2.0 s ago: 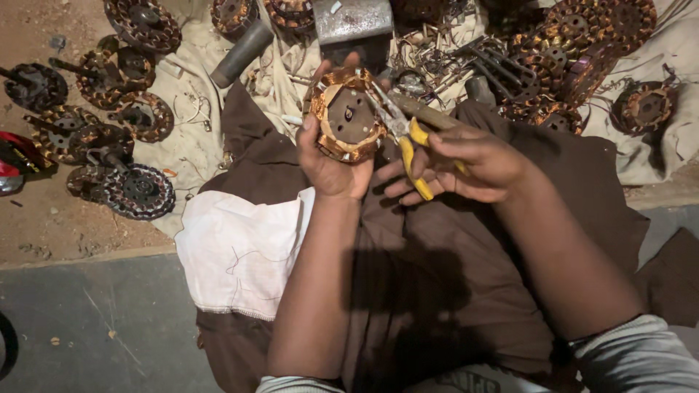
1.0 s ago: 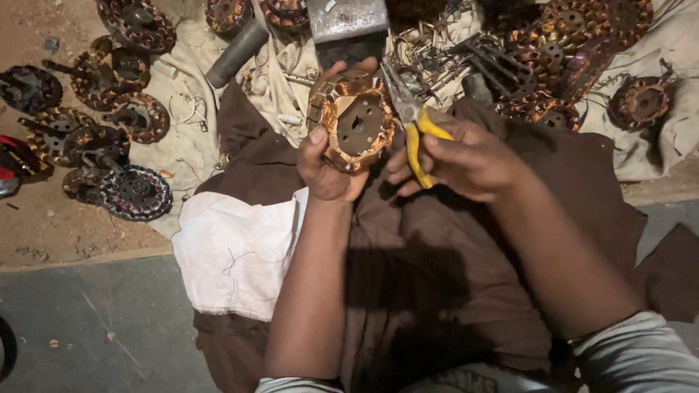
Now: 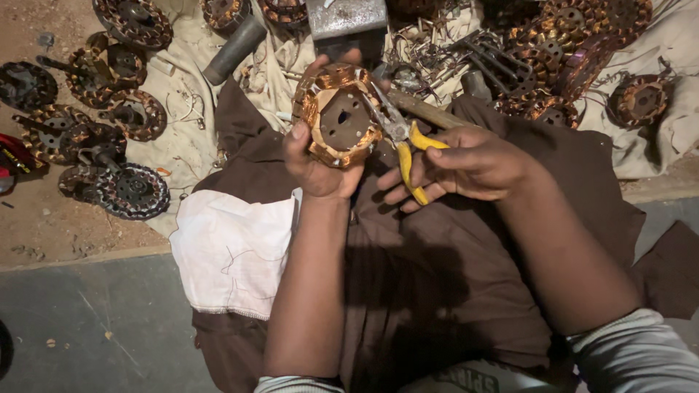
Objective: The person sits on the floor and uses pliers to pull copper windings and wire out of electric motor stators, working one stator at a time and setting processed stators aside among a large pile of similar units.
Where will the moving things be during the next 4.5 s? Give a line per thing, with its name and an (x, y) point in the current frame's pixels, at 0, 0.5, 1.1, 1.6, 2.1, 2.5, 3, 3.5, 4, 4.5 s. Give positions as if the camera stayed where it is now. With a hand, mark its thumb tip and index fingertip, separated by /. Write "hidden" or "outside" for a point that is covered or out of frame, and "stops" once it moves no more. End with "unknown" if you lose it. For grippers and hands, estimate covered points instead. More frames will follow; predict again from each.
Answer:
copper-wound motor stator: (340, 115) (342, 114) (343, 115) (343, 116) (345, 116) (352, 118) (343, 114) (344, 112) (354, 111) (355, 107)
yellow-handled pliers: (403, 140) (410, 123) (402, 142) (404, 139) (407, 124) (446, 85) (406, 100) (406, 97) (410, 110) (421, 83)
left hand: (300, 125)/(326, 61) (307, 122)/(327, 57) (307, 122)/(328, 57) (307, 123)/(330, 58) (311, 120)/(330, 58) (307, 121)/(333, 64) (312, 109)/(318, 69) (319, 108)/(320, 71) (320, 106)/(330, 60) (314, 100)/(331, 57)
right hand: (436, 152)/(420, 182) (425, 138)/(416, 152) (428, 151)/(408, 180) (428, 147)/(402, 167) (418, 141)/(407, 155) (437, 112)/(425, 121) (418, 132)/(415, 100) (407, 128)/(414, 103) (407, 127)/(409, 134) (425, 116)/(432, 88)

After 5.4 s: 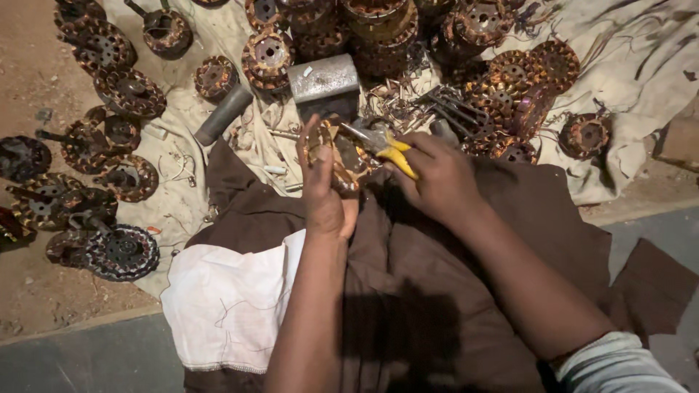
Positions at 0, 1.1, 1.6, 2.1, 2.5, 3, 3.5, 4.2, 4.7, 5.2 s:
copper-wound motor stator: (337, 158) (347, 153) (332, 163) (350, 168) (360, 164) (344, 170) (343, 166) (362, 164) (359, 161) (363, 156)
yellow-handled pliers: (384, 146) (393, 133) (375, 152) (384, 167) (377, 179) (424, 149) (388, 150) (404, 170) (401, 177) (397, 178)
left hand: (325, 149)/(314, 119) (331, 157)/(312, 115) (291, 156)/(317, 130) (307, 148)/(338, 130) (328, 142)/(357, 124) (313, 153)/(333, 138) (308, 156)/(336, 141) (320, 150)/(352, 123) (325, 151)/(349, 122) (333, 144)/(358, 118)
right hand: (391, 170)/(396, 152) (415, 164)/(404, 135) (400, 180)/(392, 158) (399, 199)/(401, 179) (381, 195)/(375, 214) (412, 177)/(411, 167) (394, 191)/(389, 160) (425, 184)/(409, 199) (415, 198)/(400, 197) (423, 190)/(418, 210)

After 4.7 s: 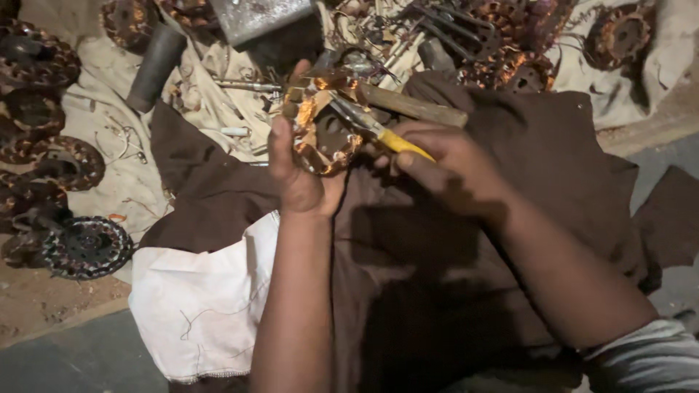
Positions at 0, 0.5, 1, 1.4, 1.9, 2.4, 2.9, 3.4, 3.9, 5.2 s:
copper-wound motor stator: (325, 122) (330, 114) (324, 107) (334, 111) (342, 117) (341, 125) (352, 129) (338, 121) (342, 122) (334, 122)
yellow-handled pliers: (382, 133) (377, 135) (412, 88) (403, 79) (398, 91) (407, 106) (458, 98) (419, 87) (394, 130) (382, 133)
left hand: (275, 120)/(307, 67) (286, 108)/(319, 60) (268, 107)/(321, 66) (274, 103)/(353, 76) (283, 97)/(353, 74) (286, 104)/(316, 48) (291, 97)/(378, 102) (278, 98)/(344, 77) (302, 106)/(324, 59) (296, 104)/(319, 57)
right hand: (401, 160)/(384, 158) (410, 148)/(406, 172) (421, 129)/(418, 93) (420, 114)/(415, 85) (409, 121)/(408, 92) (408, 126)/(409, 124) (439, 120)/(431, 112) (419, 119)/(418, 95) (404, 154)/(402, 142) (393, 158)/(390, 141)

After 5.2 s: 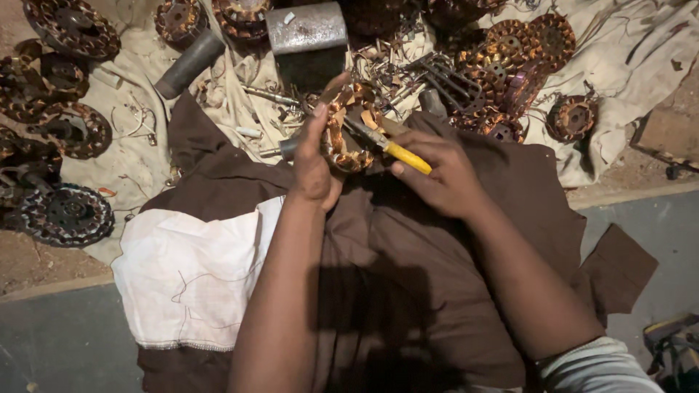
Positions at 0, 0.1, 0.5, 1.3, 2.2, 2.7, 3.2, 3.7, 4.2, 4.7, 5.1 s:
copper-wound motor stator: (351, 128) (351, 126) (347, 124) (358, 131) (323, 118) (320, 117) (306, 115) (307, 115) (308, 115) (320, 124) (327, 119)
yellow-handled pliers: (388, 146) (388, 146) (389, 144) (370, 186) (372, 149) (373, 149) (375, 147) (373, 150) (375, 150) (372, 166) (399, 134)
left hand: (324, 104)/(347, 75) (325, 103)/(347, 74) (332, 105)/(335, 72) (314, 121)/(361, 80) (284, 114)/(296, 69) (281, 110)/(291, 74) (289, 108)/(285, 77) (299, 107)/(277, 79) (312, 113)/(279, 80) (301, 122)/(290, 84) (289, 126)/(298, 68)
right hand: (394, 168)/(392, 155) (392, 170)/(390, 155) (395, 168)/(393, 153) (389, 185)/(370, 205) (388, 170)/(386, 148) (394, 174)/(389, 148) (401, 177)/(391, 146) (399, 179)/(395, 153) (399, 176)/(397, 149) (370, 184)/(373, 180) (403, 163)/(393, 158)

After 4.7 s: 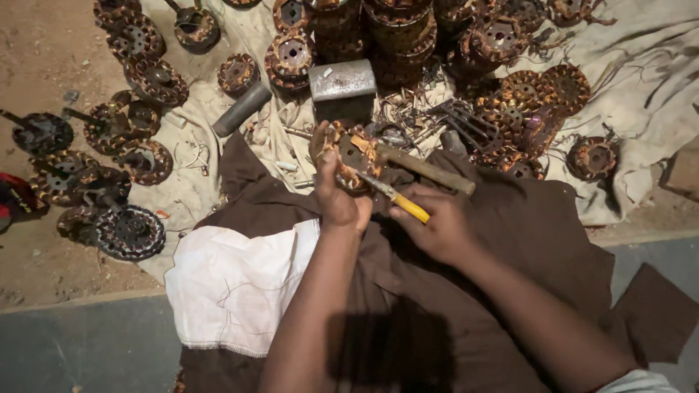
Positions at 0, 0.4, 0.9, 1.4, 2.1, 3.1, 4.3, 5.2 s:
copper-wound motor stator: (349, 158) (356, 153) (356, 152) (360, 153) (386, 186) (339, 166) (369, 162) (379, 168)
yellow-handled pliers: (395, 196) (421, 169) (410, 182) (456, 160) (482, 131) (373, 187) (417, 162) (441, 175)
left hand: (333, 156)/(326, 125) (324, 158)/(333, 112) (344, 161)/(335, 104) (341, 153)/(336, 106) (349, 170)/(379, 150) (305, 158)/(335, 140) (337, 153)/(355, 130) (357, 159)/(386, 117)
right hand: (393, 213)/(396, 210) (424, 194)/(415, 190) (420, 198)/(407, 204) (451, 176)/(433, 184) (458, 159)/(453, 141) (382, 207)/(387, 210) (425, 186)/(426, 161) (433, 179)/(421, 190)

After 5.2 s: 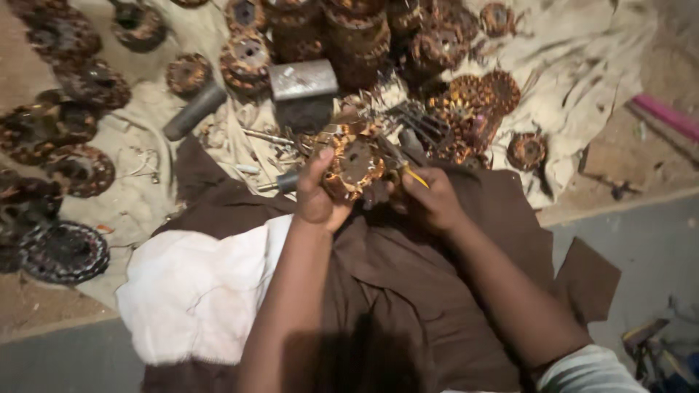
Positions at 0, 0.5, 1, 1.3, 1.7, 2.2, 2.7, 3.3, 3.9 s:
copper-wound motor stator: (349, 162) (330, 177) (284, 186) (299, 175) (296, 177) (296, 178) (299, 173) (300, 177) (297, 181)
yellow-handled pliers: (405, 168) (428, 153) (331, 162) (350, 162) (337, 181) (341, 173) (341, 171) (344, 181) (340, 187)
left hand: (328, 153)/(352, 113) (281, 186)/(305, 123) (272, 196)/(247, 144) (294, 186)/(263, 138) (297, 189)/(266, 140) (301, 191)/(271, 143) (306, 191)/(271, 140) (305, 190)/(280, 138) (288, 200)/(273, 140)
right hand: (398, 173)/(387, 184) (423, 172)/(405, 157) (345, 193)/(337, 155) (358, 200)/(357, 173) (342, 207)/(344, 182) (350, 202)/(352, 175) (345, 195)/(348, 175) (342, 196)/(346, 198) (341, 202)/(344, 202)

